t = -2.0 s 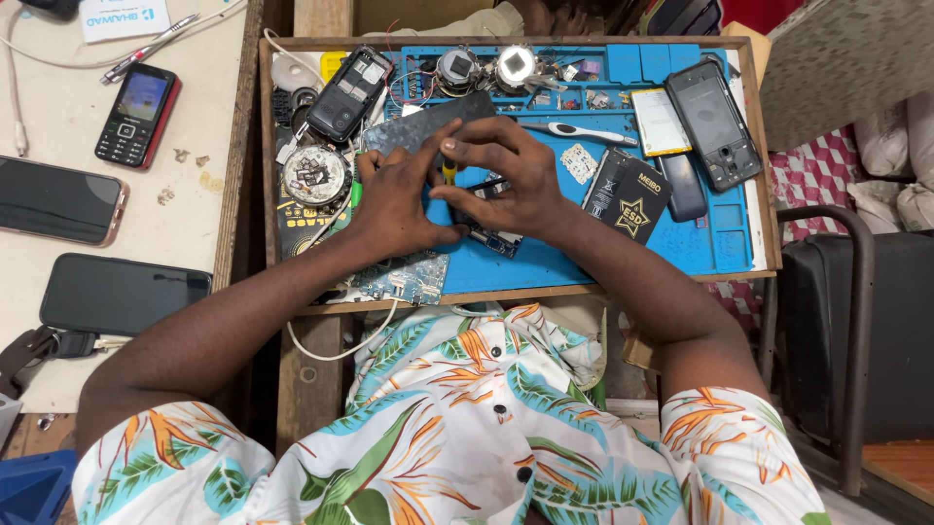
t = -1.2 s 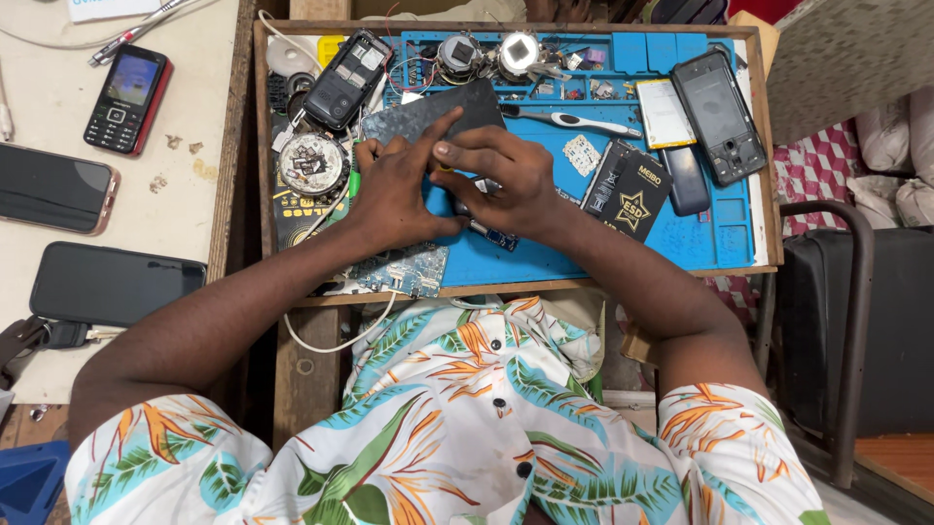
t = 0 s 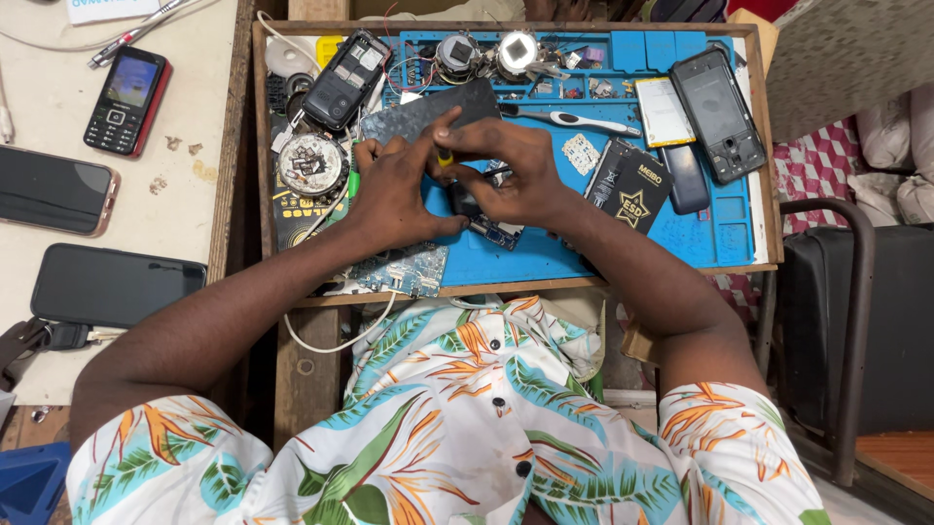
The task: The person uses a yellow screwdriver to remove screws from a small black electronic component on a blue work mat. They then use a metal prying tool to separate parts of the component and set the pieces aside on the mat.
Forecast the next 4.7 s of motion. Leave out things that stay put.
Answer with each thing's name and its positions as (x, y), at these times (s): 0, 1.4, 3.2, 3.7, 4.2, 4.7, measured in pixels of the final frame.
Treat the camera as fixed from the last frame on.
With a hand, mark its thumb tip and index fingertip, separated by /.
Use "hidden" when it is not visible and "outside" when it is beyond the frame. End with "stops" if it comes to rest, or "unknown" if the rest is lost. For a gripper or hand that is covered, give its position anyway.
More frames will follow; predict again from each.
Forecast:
yellow screwdriver: (444, 159) (450, 140) (505, 135) (515, 136) (513, 142) (511, 148)
black phone rear housing: (474, 193) (473, 190) (477, 183) (480, 177) (476, 173) (464, 164)
left hand: (460, 228)/(456, 110) (461, 226)/(439, 117) (437, 212)/(438, 173) (460, 200)/(447, 165) (447, 185)/(445, 168) (449, 191)/(450, 164)
right hand: (459, 170)/(443, 132) (450, 150)/(456, 114) (539, 107)/(535, 117) (554, 119)/(542, 137) (505, 148)/(522, 145) (495, 158)/(476, 164)

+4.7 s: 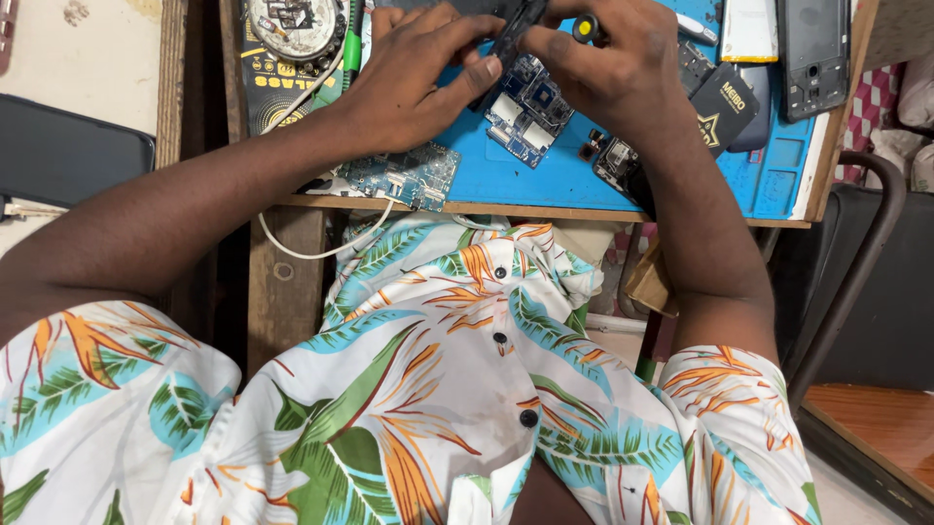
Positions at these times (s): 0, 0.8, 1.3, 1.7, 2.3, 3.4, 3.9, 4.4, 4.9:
yellow screwdriver: (584, 28) (573, 46) (561, 56) (571, 50) (628, 58) hidden (582, 90) (606, 94) (572, 79)
black phone rear housing: (511, 41) (511, 35) (506, 43) (517, 36) (479, 36) (498, 54) (496, 49) (466, 48) (466, 48)
left hand: (484, 77)/(486, 38) (503, 104)/(498, 9) (490, 103)/(491, 20) (499, 94)/(480, 24) (506, 103)/(490, 5) (509, 116)/outside (505, 131)/(502, 8) (490, 97)/(498, 43) (497, 82)/(511, 38)
right hand: (555, 39)/(532, 43) (523, 62)/(534, 23) (517, 77)/(519, 39) (535, 66)/(533, 30) (767, 7)/(671, 88) (553, 241)/(564, 228) (721, 112)/(674, 155) (648, 128)/(603, 130) (577, 92)/(556, 62)

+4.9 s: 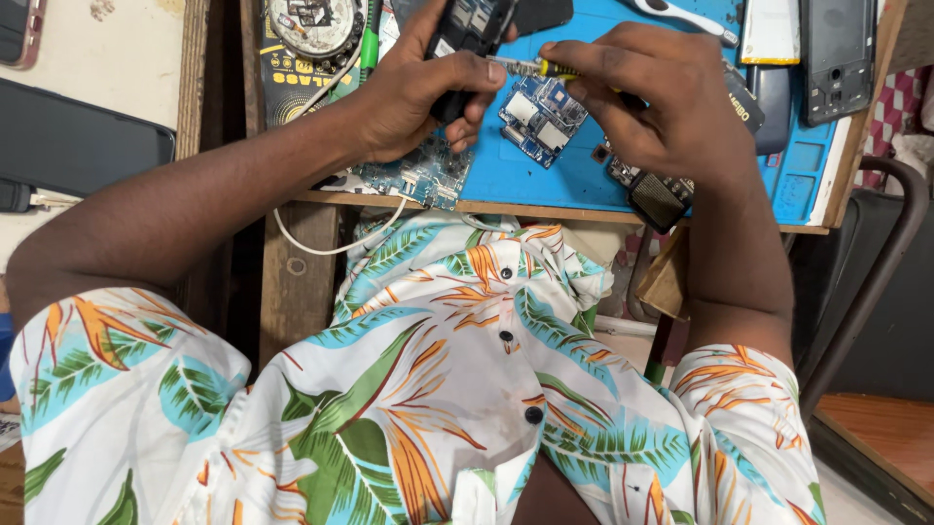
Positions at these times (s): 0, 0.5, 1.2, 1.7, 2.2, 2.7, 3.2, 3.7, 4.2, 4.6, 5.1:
yellow screwdriver: (572, 73) (614, 57) (588, 33) (597, 33) (607, 34) (614, 35) (627, 32) (577, 23) (581, 32) (572, 36) (587, 31)
black phone rear housing: (467, 44) (497, 69) (505, 71) (516, 72) (532, 70) (547, 62) (556, 56) (509, 71) (512, 64) (503, 86) (513, 88)
phone front housing with keypad: hidden hidden hidden (469, 89) (478, 83) (465, 43) (456, 37) (444, 31) stops
left hand: (497, 77)/(512, 33) (477, 7)/(516, 94) (476, 37)/(518, 1) (474, 27)/(529, 48) (480, 29)/(520, 32) (487, 63)/(481, 46) unknown
right hand: (578, 87)/(555, 56) (596, 69)/(584, 49) (547, 42)/(566, 13) (568, 26)/(592, 53) (580, 23)/(579, 41) (598, 10)/(606, 33) (613, 3)/(631, 37) (552, 37)/(562, 50) (534, 64)/(552, 31) (531, 58)/(556, 30) (540, 67)/(552, 25)

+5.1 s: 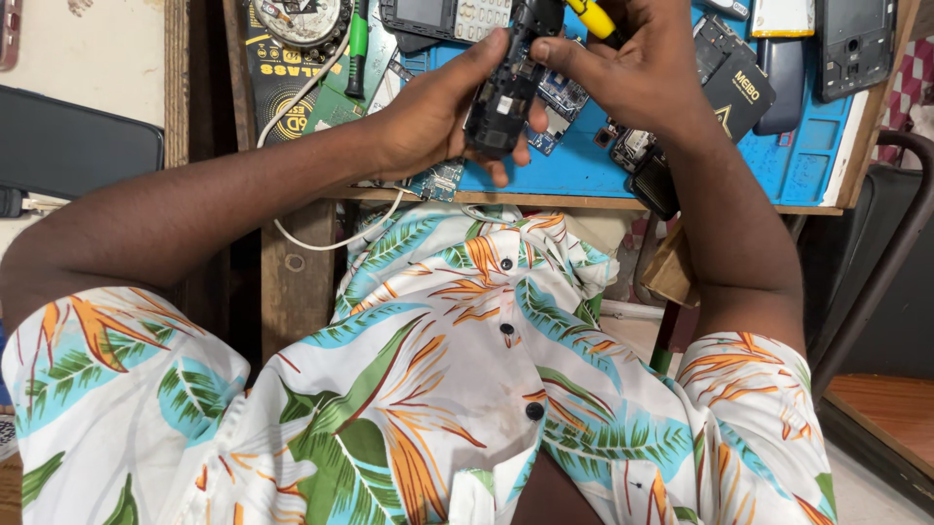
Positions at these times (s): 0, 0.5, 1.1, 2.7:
black phone rear housing: (514, 76) (526, 80) (537, 93) hidden
small blue phone circuit board: hidden (482, 110) (496, 117) (522, 44)
left hand: (484, 23)/(544, 66) (512, 66)/(544, 41) (512, 75)/(540, 31) (510, 54)/(523, 36)
right hand: (542, 53)/(555, 9) (555, 50)/(578, 4) (550, 49)/(572, 2) unknown

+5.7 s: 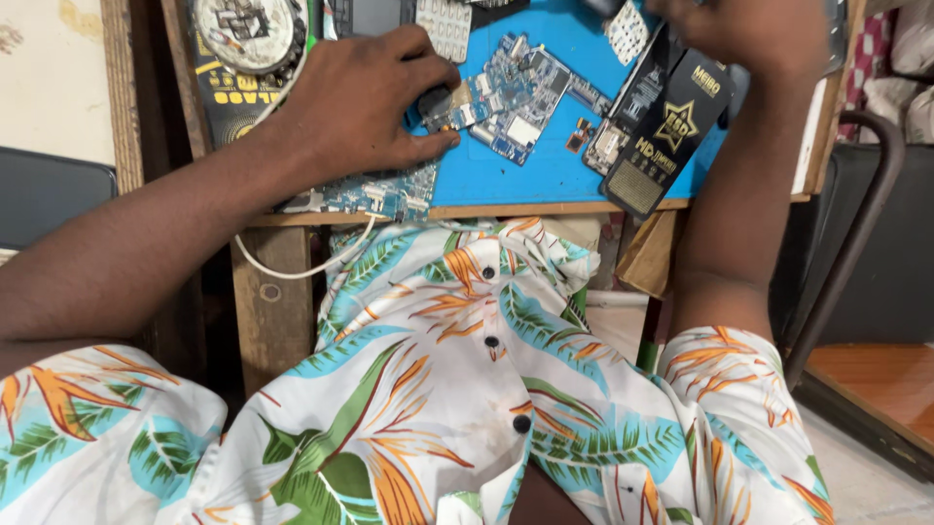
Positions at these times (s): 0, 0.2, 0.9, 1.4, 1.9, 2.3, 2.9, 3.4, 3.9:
small blue phone circuit board: (474, 102) (470, 96) (469, 97) (469, 86) stops
white and gray brush tool: hidden hidden (589, 50) (593, 40) (597, 20) (578, 38) (602, 21) (609, 27) (587, 31)
left hand: (447, 145)/(448, 80) (445, 141)/(444, 78) (460, 141)/(445, 80) (461, 118)/(447, 60) (461, 121)/(449, 62) (465, 126)/(453, 66) (465, 124)/(448, 58) stops

